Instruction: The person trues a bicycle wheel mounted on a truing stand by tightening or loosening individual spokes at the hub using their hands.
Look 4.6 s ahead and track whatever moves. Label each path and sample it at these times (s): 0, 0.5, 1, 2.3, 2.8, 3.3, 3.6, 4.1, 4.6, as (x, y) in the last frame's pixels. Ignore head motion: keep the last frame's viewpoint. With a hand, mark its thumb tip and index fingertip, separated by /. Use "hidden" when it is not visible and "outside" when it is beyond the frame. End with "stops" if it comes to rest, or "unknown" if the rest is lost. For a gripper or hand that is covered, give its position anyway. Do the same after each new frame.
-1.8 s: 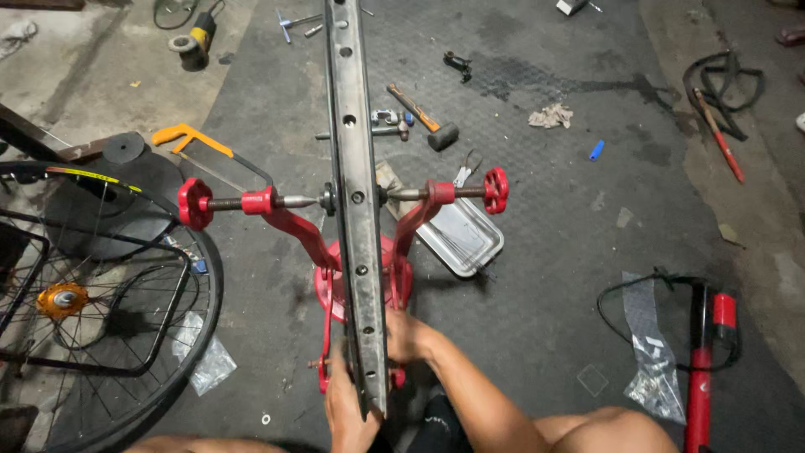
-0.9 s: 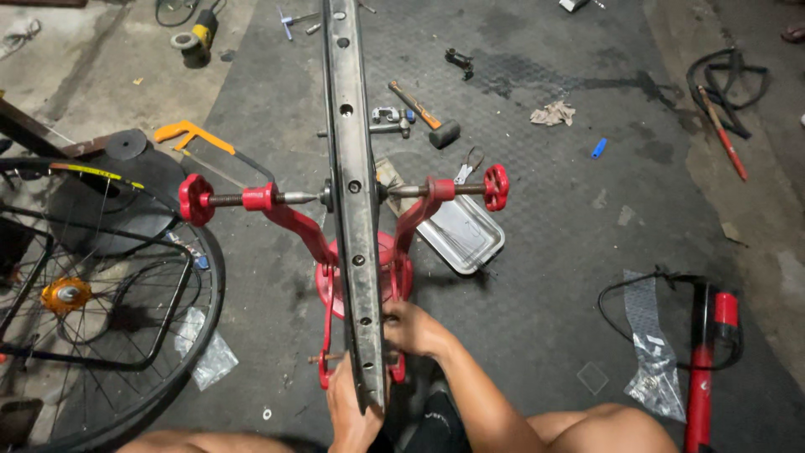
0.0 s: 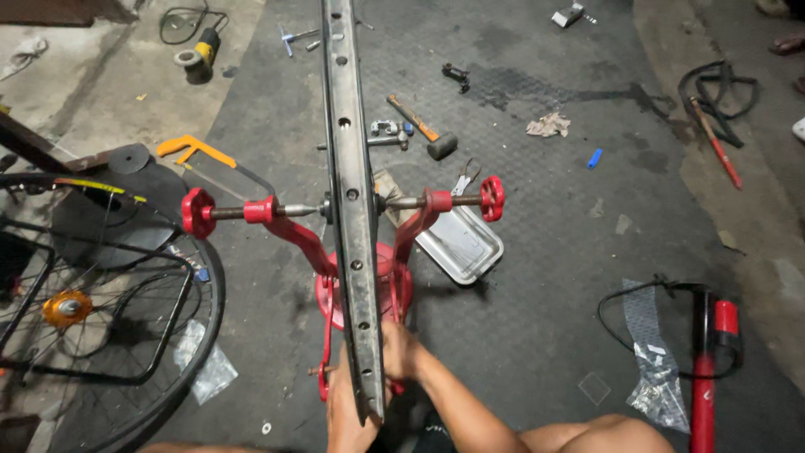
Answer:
tireless bicycle wheel with black hub: (352, 205) (361, 200) (363, 203) hidden hidden (399, 186) (384, 186) (400, 207) (394, 204)
left hand: (379, 375)/(365, 348) (374, 383)/(354, 345) (376, 384)/(350, 345) (286, 411)/(265, 373) (104, 364)/(42, 335) outside (363, 431)/(331, 370) (409, 388)/(385, 346) (400, 397)/(366, 347)

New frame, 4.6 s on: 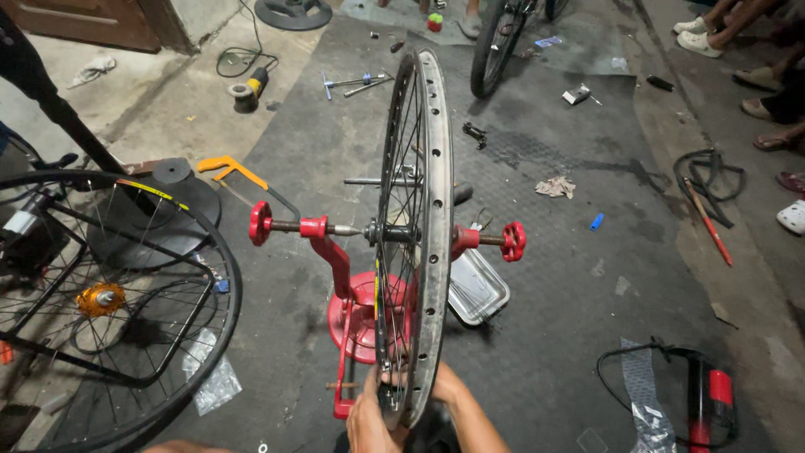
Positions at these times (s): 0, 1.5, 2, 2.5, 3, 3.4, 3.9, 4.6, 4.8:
tireless bicycle wheel with black hub: (413, 234) (423, 264) (362, 250) (361, 252) (361, 250) (352, 245) (355, 247) stops
small round metal spoke wrench: (387, 371) hidden (392, 351) (390, 355) (385, 362) (379, 351) (382, 340) (391, 358) (388, 358)
left hand: (401, 417)/(372, 364) (408, 394)/(387, 357) (412, 380)/(397, 349) (415, 386)/(388, 348) (409, 396)/(397, 365) (403, 389)/(385, 361) (399, 394)/(389, 376) (411, 392)/(388, 358) (412, 391)/(386, 360)
right hand: (389, 380)/(387, 366) (400, 356)/(392, 349) (394, 363)/(391, 343) (381, 370)/(386, 353) (392, 367)/(384, 359) (377, 360)/(378, 356) (386, 359)/(379, 352) (396, 369)/(395, 349) (387, 376)/(384, 355)

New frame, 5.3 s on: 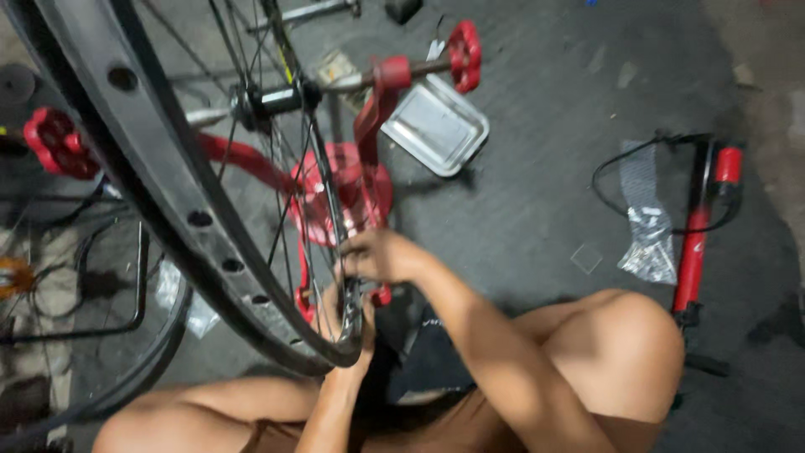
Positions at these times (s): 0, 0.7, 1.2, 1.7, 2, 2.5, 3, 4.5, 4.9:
tireless bicycle wheel with black hub: (239, 126) (250, 112) (263, 106) (271, 112) (280, 115) (280, 118) (291, 115) (248, 162) (253, 154)
small round metal spoke wrench: (345, 267) (345, 260) (355, 248) (353, 253) (355, 256) (359, 260) hidden (356, 251) (351, 267)
left hand: (368, 294)/(338, 272) (372, 299)/(347, 278) (376, 293)/(354, 274) (386, 294)/(354, 274) (377, 301)/(335, 290) (381, 306)/(349, 287) (372, 303)/(358, 300) (373, 305)/(327, 270) (375, 299)/(338, 276)
right hand: (345, 269)/(343, 259) (352, 274)/(352, 260) (361, 268)/(352, 255) (361, 275)/(353, 269) (363, 260)/(355, 256) (365, 275)/(346, 269) (354, 274)/(350, 266) (359, 266)/(354, 243) (348, 282)/(351, 261)

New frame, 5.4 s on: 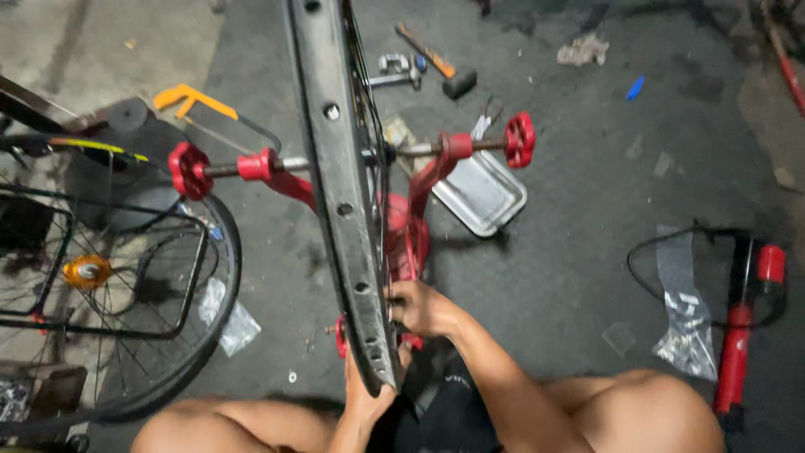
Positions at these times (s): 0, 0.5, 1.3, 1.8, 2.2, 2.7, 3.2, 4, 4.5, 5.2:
tireless bicycle wheel with black hub: (350, 161) (353, 160) (376, 162) (382, 165) (386, 159) (379, 159) (381, 161) (381, 163) (383, 163) (386, 151)
left hand: (403, 346)/(391, 338) (397, 346)/(373, 322) (406, 347)/(371, 310) (389, 339)/(376, 315) (398, 352)/(374, 318) (400, 350)/(362, 309) (398, 340)/(368, 312) (399, 347)/(359, 311) (392, 347)/(376, 318) (393, 333)/(367, 304)
right hand: (385, 310)/(374, 303) (386, 316)/(374, 309) (390, 327)/(387, 313) (386, 305)/(382, 311) (396, 303)/(393, 300) (389, 315)/(384, 309) (391, 308)/(389, 304) (385, 313)/(383, 302) (390, 312)/(386, 306) (395, 300)/(391, 290)

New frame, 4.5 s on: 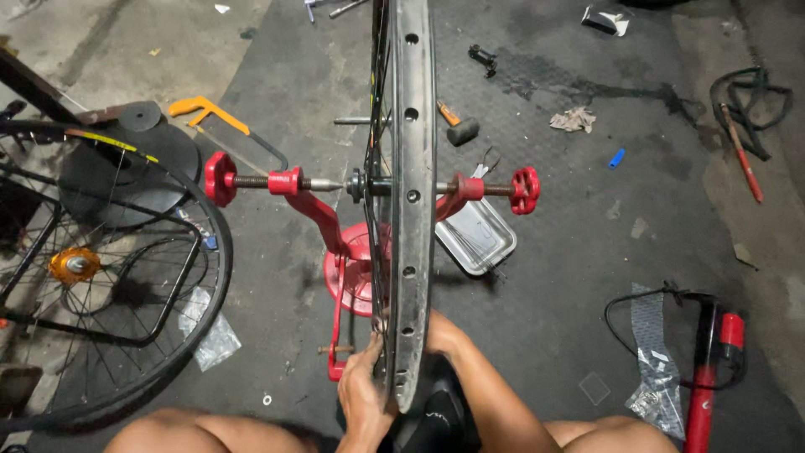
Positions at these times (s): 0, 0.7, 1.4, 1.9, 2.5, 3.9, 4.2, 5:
tireless bicycle wheel with black hub: (402, 187) (408, 177) (417, 208) (435, 215) (395, 229) (326, 209) (332, 208) (333, 197)
left hand: (388, 366)/(375, 335) (392, 351)/(369, 319) (383, 333)/(380, 313) (398, 341)/(382, 313) (399, 353)/(377, 318) (396, 352)/(378, 322) (401, 344)/(362, 310) (391, 354)/(379, 332)
right hand: (387, 331)/(384, 325) (394, 320)/(390, 309) (381, 308)/(380, 293) (395, 282)/(395, 263) (395, 309)/(396, 285) (383, 323)/(377, 304) (380, 323)/(370, 315) (386, 321)/(370, 307)

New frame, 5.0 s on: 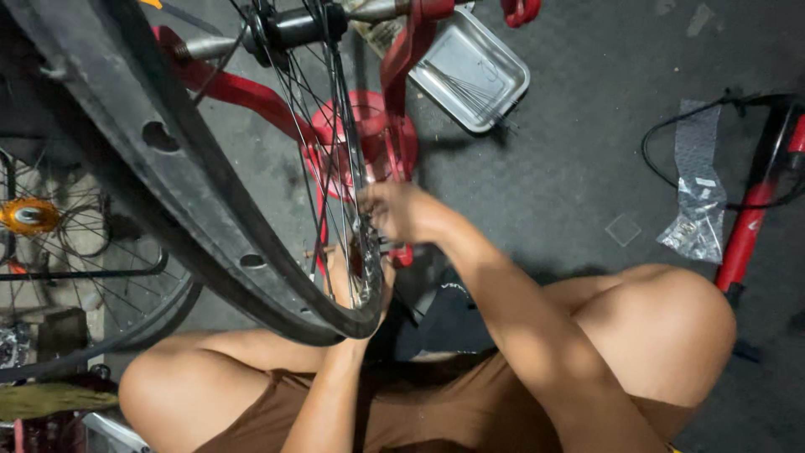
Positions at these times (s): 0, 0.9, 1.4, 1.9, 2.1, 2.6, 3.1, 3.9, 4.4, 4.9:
tireless bicycle wheel with black hub: (258, 88) (248, 88) (256, 87) (264, 89) (280, 91) (398, 57) (347, 13) (337, 36) (361, 70) (258, 96)
small round metal spoke wrench: (365, 211) (362, 214) (368, 217) (366, 207) (368, 211) (386, 205) hidden hidden hidden (363, 206)
left hand: (382, 257)/(365, 237) (383, 261)/(338, 232) (383, 255)/(356, 235) (380, 253)/(361, 235) (375, 251)/(369, 239) (387, 243)/(362, 219) (375, 242)/(348, 217) (376, 256)/(343, 226) (373, 239)/(335, 213) (387, 250)/(347, 225)
right hand: (375, 221)/(355, 209) (368, 239)/(367, 224) (369, 230)/(362, 214) (371, 218)/(365, 215) (364, 233)/(358, 217) (394, 209)/(390, 198) (387, 219)/(378, 202) (376, 203)/(369, 207) (385, 203)/(375, 199) (365, 220)/(358, 211)

